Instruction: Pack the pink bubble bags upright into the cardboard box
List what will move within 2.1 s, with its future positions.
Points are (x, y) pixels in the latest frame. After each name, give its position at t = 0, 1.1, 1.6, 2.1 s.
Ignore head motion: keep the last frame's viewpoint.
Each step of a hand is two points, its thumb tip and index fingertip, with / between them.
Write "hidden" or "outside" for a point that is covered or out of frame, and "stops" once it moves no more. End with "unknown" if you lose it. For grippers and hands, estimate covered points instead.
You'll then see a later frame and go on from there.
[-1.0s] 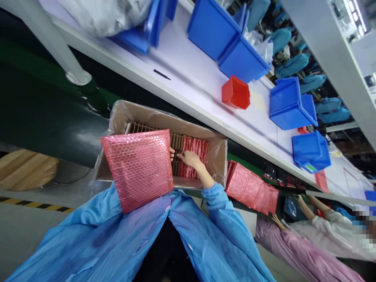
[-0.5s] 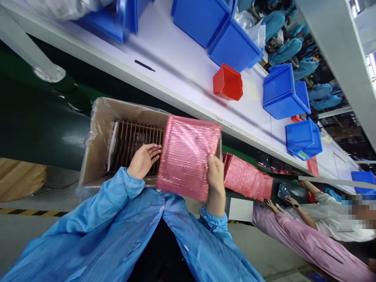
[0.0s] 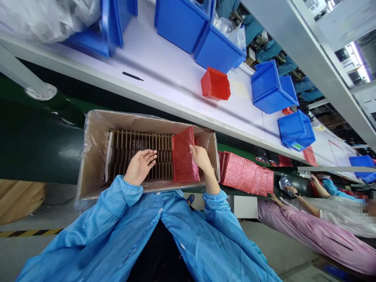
pink bubble bag: (184, 156) (173, 158) (172, 158) (197, 162)
left hand: (147, 152)/(150, 152) (145, 152)/(149, 152) (138, 150)/(142, 151) (225, 193)/(220, 196)
right hand: (191, 146)/(192, 156) (169, 155)/(172, 158) (171, 158)/(169, 157) (216, 154)/(208, 154)

